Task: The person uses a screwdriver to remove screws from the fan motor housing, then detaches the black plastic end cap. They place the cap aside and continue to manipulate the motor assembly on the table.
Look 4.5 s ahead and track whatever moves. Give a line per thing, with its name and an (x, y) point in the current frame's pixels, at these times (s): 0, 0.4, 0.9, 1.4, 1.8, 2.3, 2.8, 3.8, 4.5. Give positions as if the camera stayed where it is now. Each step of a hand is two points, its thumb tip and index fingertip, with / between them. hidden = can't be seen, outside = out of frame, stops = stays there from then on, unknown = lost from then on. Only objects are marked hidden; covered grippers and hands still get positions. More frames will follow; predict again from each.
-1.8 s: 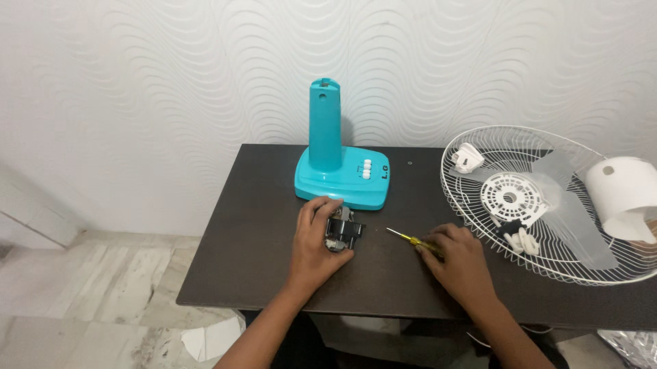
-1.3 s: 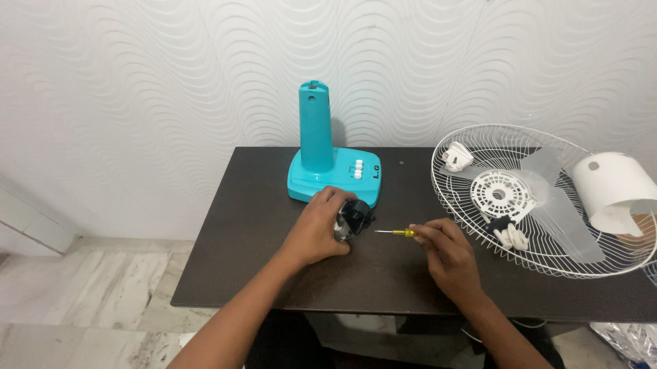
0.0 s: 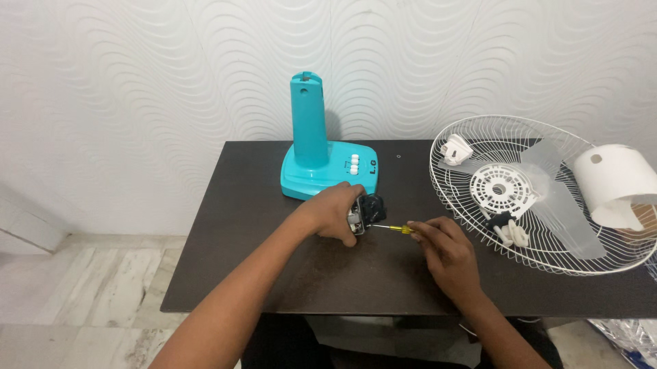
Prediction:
right hand: (415, 237)/(410, 222) (418, 237)/(413, 224) (417, 237)/(414, 227) (411, 232)/(410, 242) (409, 236)/(408, 228) (407, 241)/(406, 232) (409, 237)/(403, 226) (406, 239)/(409, 229) (405, 243)/(406, 221)

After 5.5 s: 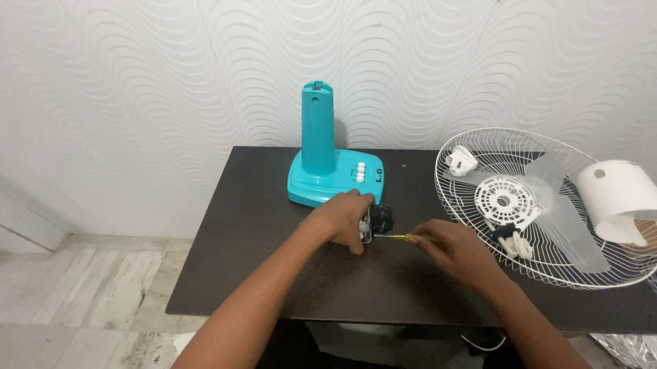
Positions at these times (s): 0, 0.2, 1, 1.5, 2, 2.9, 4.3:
yellow-handled screwdriver: (407, 237) (407, 237) (403, 241) (405, 241) (405, 242) (402, 248) (426, 243)
left hand: (355, 254)/(368, 209) (355, 254)/(368, 209) (355, 254)/(366, 211) (355, 254)/(367, 211) (356, 255)/(367, 212) (356, 260)/(371, 210) (359, 252)/(368, 194)
right hand: (414, 242)/(416, 235) (412, 245)/(415, 235) (409, 244)/(423, 247) (406, 253)/(412, 235) (403, 252)/(402, 240) (400, 253)/(399, 245) (423, 254)/(422, 235)

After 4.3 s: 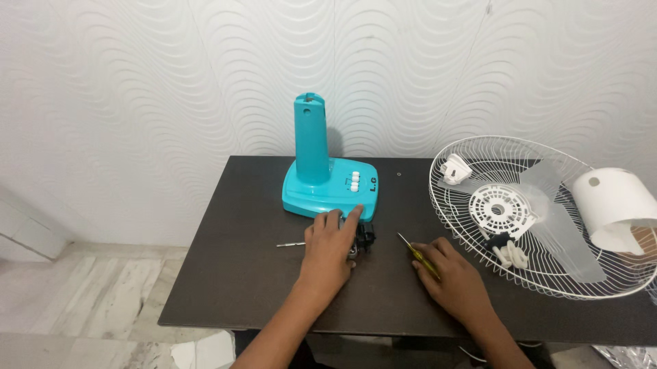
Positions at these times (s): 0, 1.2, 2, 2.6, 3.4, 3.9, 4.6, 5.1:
metal fan motor with black end cap: (352, 238) (303, 243) (329, 245) (339, 243) (328, 243) stops
left hand: (352, 264)/(360, 206) (322, 257)/(276, 216) (334, 262)/(326, 214) (347, 268)/(348, 214) (410, 289)/(409, 262) (437, 227)/(448, 210) (442, 217)/(439, 213) (444, 218)/(439, 213)
right hand: (416, 265)/(415, 246) (414, 270)/(416, 250) (421, 263)/(422, 240) (459, 260)/(472, 231) (484, 262)/(489, 254) (494, 256)/(500, 248) (488, 260)/(491, 252) (487, 260)/(490, 253)

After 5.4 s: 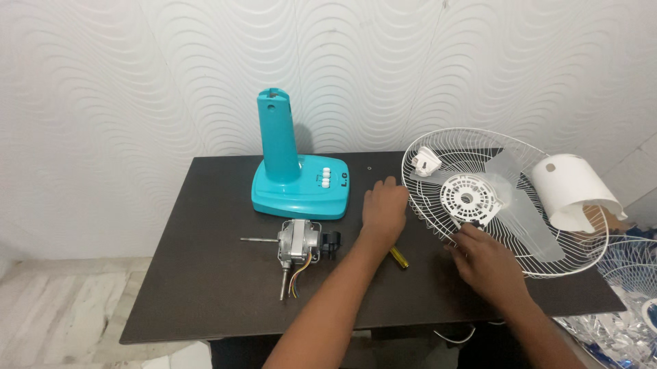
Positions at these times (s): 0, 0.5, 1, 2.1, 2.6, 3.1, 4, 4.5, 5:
metal fan motor with black end cap: (301, 241) (301, 241) (301, 241) (313, 237) (327, 232) (330, 234) (322, 230) stops
small metal screw: hidden (357, 201) (347, 212) (403, 243) (388, 233) stops
left hand: (398, 211)/(400, 203) (359, 201)/(352, 195) (354, 220)/(341, 215) (323, 261)/(325, 219) (343, 245)/(338, 212) (338, 254)/(341, 221) (336, 245)/(333, 214) stops
right hand: (450, 250)/(456, 244) (413, 227)/(418, 212) (351, 222)/(349, 209) (411, 251)/(403, 244) (393, 243)/(390, 228) (392, 244)/(387, 234) stops

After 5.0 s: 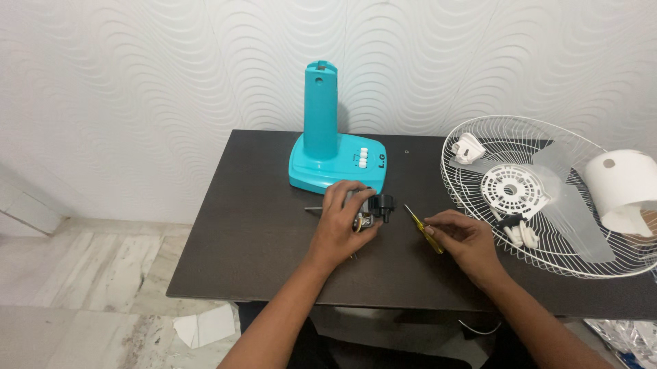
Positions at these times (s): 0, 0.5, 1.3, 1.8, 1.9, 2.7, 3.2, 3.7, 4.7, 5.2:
small metal screw: (425, 223) (423, 223) (422, 223) (424, 225) (427, 224) (394, 228) (386, 226) (383, 221) hidden hidden
left hand: (378, 226)/(374, 193) (377, 226)/(373, 193) (379, 225)/(371, 191) (375, 222)/(355, 187) (377, 225)/(359, 189) (385, 240)/(386, 202) (385, 238)/(377, 196) (383, 234)/(375, 194) stops
right hand: (429, 232)/(425, 224) (427, 232)/(422, 223) (426, 232)/(422, 223) (430, 233)/(426, 224) (430, 232)/(427, 223) (401, 236)/(402, 224) (393, 234)/(392, 223) (388, 225)/(390, 216) (387, 226)/(386, 214) (389, 225)/(392, 216)

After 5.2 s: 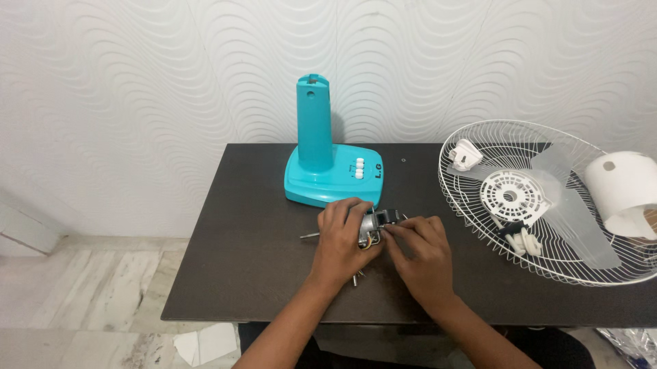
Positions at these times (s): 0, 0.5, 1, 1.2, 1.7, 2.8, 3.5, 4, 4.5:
yellow-handled screwdriver: hidden hidden hidden hidden hidden hidden (430, 224) (417, 231) (413, 230)
right hand: (387, 236)/(389, 226) (387, 235)/(387, 225) (396, 240)/(384, 225) (399, 242)/(384, 225) (387, 236)/(387, 228) (388, 241)/(386, 229) (437, 234)/(435, 222) (430, 242)/(420, 223) (427, 239)/(417, 222)

